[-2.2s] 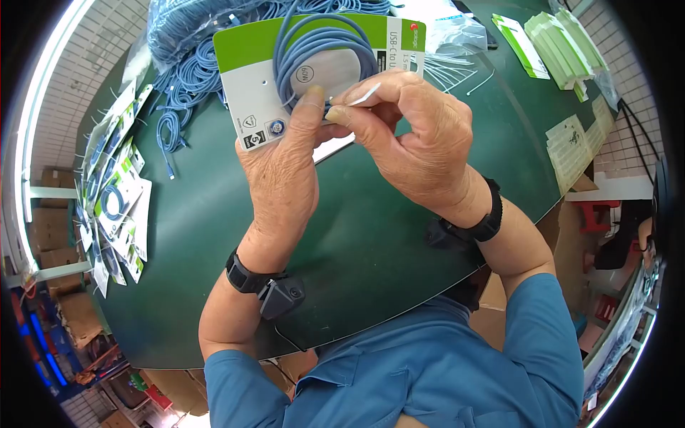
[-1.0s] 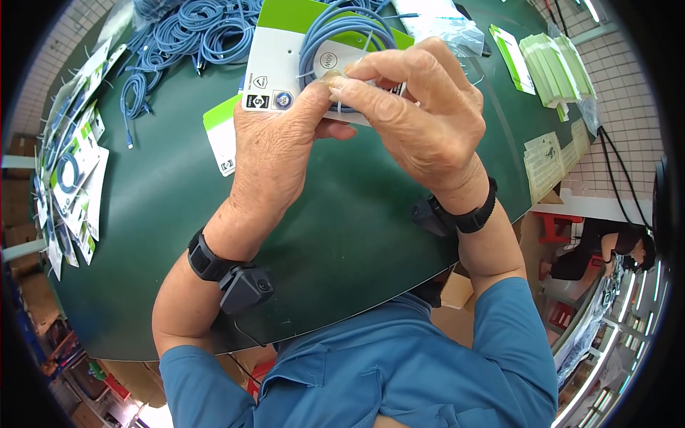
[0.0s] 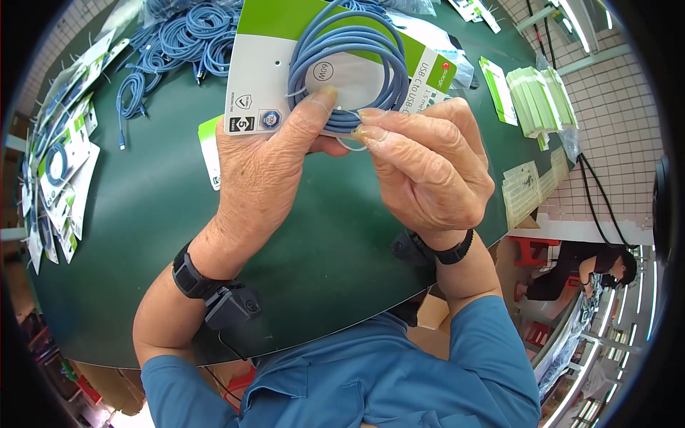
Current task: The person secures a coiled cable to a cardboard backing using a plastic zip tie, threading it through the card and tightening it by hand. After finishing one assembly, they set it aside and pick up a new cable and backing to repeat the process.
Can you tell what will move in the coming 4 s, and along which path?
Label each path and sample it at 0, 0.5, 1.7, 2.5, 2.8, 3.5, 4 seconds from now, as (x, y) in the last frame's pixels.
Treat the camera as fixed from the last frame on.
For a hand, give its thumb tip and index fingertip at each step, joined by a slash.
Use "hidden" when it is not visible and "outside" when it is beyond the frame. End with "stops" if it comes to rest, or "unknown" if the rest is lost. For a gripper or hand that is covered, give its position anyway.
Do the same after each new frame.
green and white backing card: (337, 73) (336, 70) (364, 90) (365, 114) (363, 107) (320, 109) (323, 126)
coiled blue cable: (348, 73) (358, 72) (353, 82) (351, 95) (355, 94) (304, 112) (306, 128)
white zip tie: (353, 147) (344, 145) (341, 132) (333, 139) (332, 137) (321, 148) (312, 159)
left hand: (327, 90)/(323, 73) (330, 100)/(329, 80) (336, 96)/(330, 61) (341, 118)/(333, 85) (348, 120)/(333, 82) (311, 129)/(296, 97) (275, 122)/(248, 40)
right hand: (363, 136)/(372, 132) (355, 126)/(357, 122) (423, 76)/(407, 66) (392, 118)/(343, 101) (382, 102)/(335, 95) (412, 73)/(394, 75) (366, 116)/(366, 104)

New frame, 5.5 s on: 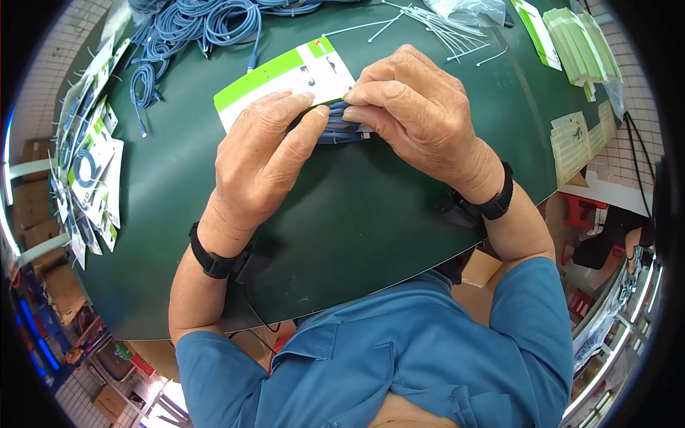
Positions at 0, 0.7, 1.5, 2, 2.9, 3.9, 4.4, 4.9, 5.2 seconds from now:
green and white backing card: (337, 107) (335, 107) (353, 112) (353, 112) (386, 156) (389, 148) stops
coiled blue cable: (337, 124) (335, 124) (339, 124) (340, 125) (375, 167) (375, 159) stops
white zip tie: (492, 57) (492, 57) (492, 57) (487, 63) (394, 73) (383, 104) (382, 108) (394, 115) (377, 127)
left hand: (308, 129)/(320, 112) (310, 129)/(314, 112) (303, 130)/(313, 112) (303, 129)/(314, 110) (343, 168)/(352, 155) (341, 165)/(355, 149) stops
right hand: (355, 109)/(360, 94) (358, 112)/(361, 100) (459, 48)/(459, 31) (483, 67)/(485, 59) (368, 53)/(369, 58) (357, 70)/(357, 79) (350, 89)/(352, 94) (358, 84)/(360, 92) (348, 121)/(350, 122)

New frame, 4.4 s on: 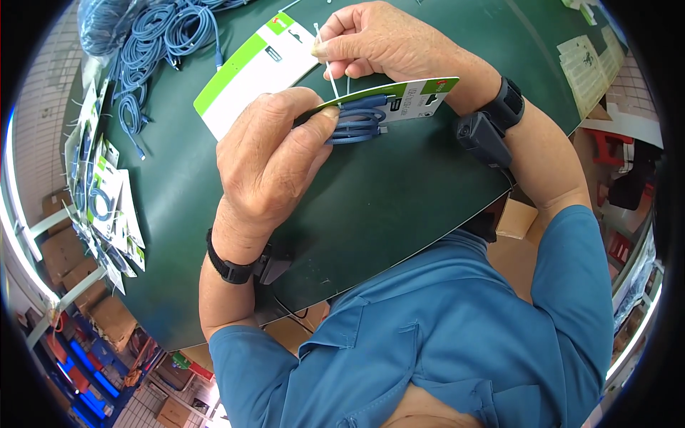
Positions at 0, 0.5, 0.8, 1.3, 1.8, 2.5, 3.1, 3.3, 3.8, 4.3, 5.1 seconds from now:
green and white backing card: (369, 105) (368, 105) (370, 106) (369, 106) (338, 102) (334, 116) (350, 125) stops
coiled blue cable: (356, 122) (354, 121) (357, 123) (358, 127) (326, 119) (326, 114) (343, 123) stops
white zip tie: (349, 85) (349, 85) (347, 97) (345, 117) (342, 140) (346, 138) (368, 147) stops
white zip tie: (326, 62) (333, 64) (331, 85) (359, 139) (267, 91) (191, 118) (176, 150) (179, 145) (174, 150) (210, 132) (242, 126)
left hand: (324, 136)/(325, 115) (321, 133)/(326, 116) (324, 131)/(327, 116) (326, 127)/(327, 120) (295, 113)/(292, 91) (294, 103)/(293, 90) (313, 107)/(318, 88) (313, 113)/(318, 86) (313, 114)/(317, 95) (314, 114)/(317, 90) (318, 110)/(322, 92)
right hand: (316, 55)/(321, 60) (321, 47)/(327, 55) (321, 89)/(327, 89) (330, 94)/(328, 98) outside (289, 81)/(294, 60) (258, 80)/(276, 59) (263, 79)/(281, 59) (275, 59)/(296, 46) (310, 72)/(298, 61) (353, 111)/(331, 103)

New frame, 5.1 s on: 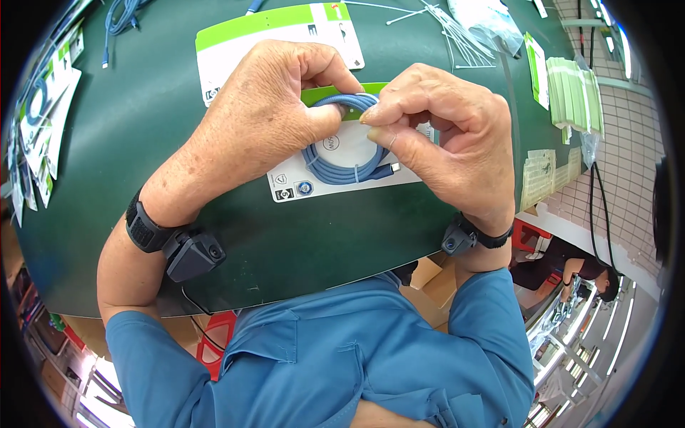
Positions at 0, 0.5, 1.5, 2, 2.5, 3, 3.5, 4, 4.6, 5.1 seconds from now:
green and white backing card: (351, 141) (347, 136) (346, 139) (353, 150) (369, 141) (369, 135) (369, 158) (365, 158) (378, 99) (359, 15)
coiled blue cable: (345, 139) (340, 134) (340, 137) (341, 150) (353, 140) (350, 134) (343, 159) (342, 158) (343, 116) (338, 48)
white zip tie: (356, 173) (351, 170) (350, 172) (356, 187) (363, 188) (362, 183) (345, 197) (353, 172) (364, 139) hidden
white zip tie: (369, 101) (367, 101) (359, 97) (358, 107) (359, 99) (351, 92) (352, 121) (352, 106) (322, 95) hidden
left hand: (332, 113)/(345, 99) (317, 106)/(342, 89) (324, 107)/(338, 95) (336, 120)/(347, 106) (323, 99)/(353, 86) (316, 94)/(349, 77) (312, 127)/(360, 103) (329, 163)/(368, 130) (316, 106)/(348, 63) (320, 32)/outside
right hand: (380, 135)/(371, 118) (371, 122)/(396, 125) (360, 114)/(370, 110) (362, 132)/(347, 118) (434, 50)/(431, 26) (453, 91)/(366, 71) (365, 88)/(381, 84) (371, 87)/(377, 84) (415, 45)/(406, 40) (393, 47)/(355, 23)

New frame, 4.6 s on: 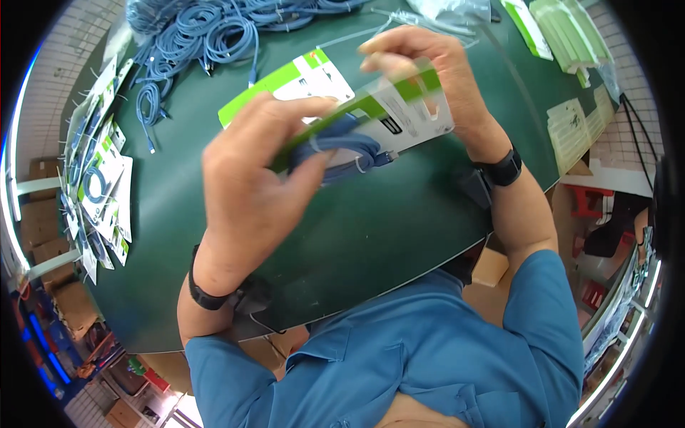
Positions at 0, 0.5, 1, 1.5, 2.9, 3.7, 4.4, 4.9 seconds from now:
green and white backing card: (359, 131) (319, 71) (338, 67) (346, 74) (347, 70) (357, 77) (374, 89) (343, 89)
coiled blue cable: (337, 153) (315, 103) (340, 97) (344, 98) (347, 105) (352, 98) (361, 101) (355, 96)
white zip tie: (359, 165) hidden hidden hidden hidden hidden (381, 123) hidden
white zip tie: (316, 143) hidden hidden hidden hidden hidden (362, 72) (372, 79)
left hand: (317, 151)/(322, 114) (299, 95)/(263, 43) (340, 87)/(336, 51) (353, 80)/(354, 56) (355, 89)/(363, 61) (342, 73)/(343, 48) (339, 117)/(326, 81) (327, 93)/(289, 31)
right hand: (380, 68)/(372, 67) (347, 88)/(323, 75) (367, 80)/(345, 59) (365, 74)/(347, 55) (355, 90)/(350, 59) (365, 67)/(359, 57) (455, 18)/outside (369, 104)/(366, 57)

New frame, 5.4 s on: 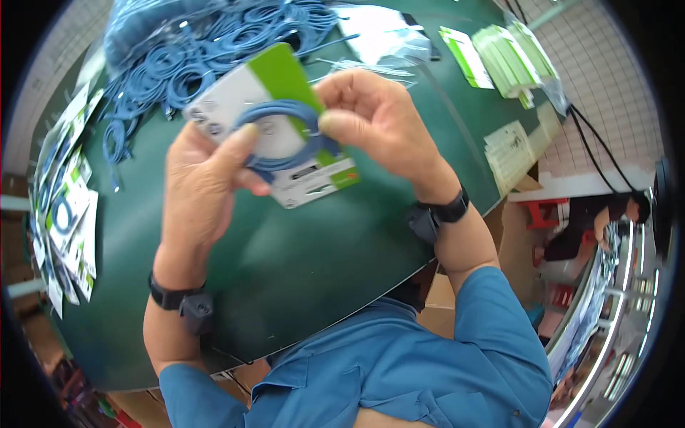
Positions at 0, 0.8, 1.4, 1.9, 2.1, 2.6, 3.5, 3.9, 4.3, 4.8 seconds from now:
green and white backing card: (276, 126) (228, 98) (200, 112) (230, 127) (234, 131) (237, 135) (241, 141) (243, 144) (286, 191) (269, 147)
coiled blue cable: (277, 136) (215, 92) (224, 106) hidden hidden hidden hidden hidden hidden (275, 151)
white zip tie: hidden hidden (215, 38) (243, 52) (247, 65) (258, 69) (267, 72) (271, 73) (253, 100) (246, 181)
white zip tie: (318, 134) (244, 71) (155, 82) (165, 87) (169, 89) (176, 93) hidden hidden (186, 132) hidden
white zip tie: hidden (374, 97) (360, 85) (320, 108) (335, 121) (341, 125) (319, 170) (304, 174) (328, 165) (278, 171)
left hand: (250, 128)/(255, 105) (169, 93)/(191, 77) (185, 119)/(190, 97) (249, 149)/(232, 133) (250, 152)/(234, 137) (253, 156)/(239, 149) unknown
right hand: (327, 112)/(319, 93) (387, 103)/(391, 99) (365, 78)/(362, 77) (336, 114)/(334, 106) (339, 115)/(333, 108) (365, 144)/(359, 124) (327, 184)/(313, 162) (302, 188)/(293, 169) (320, 188)/(304, 159) (317, 140)/(318, 117)

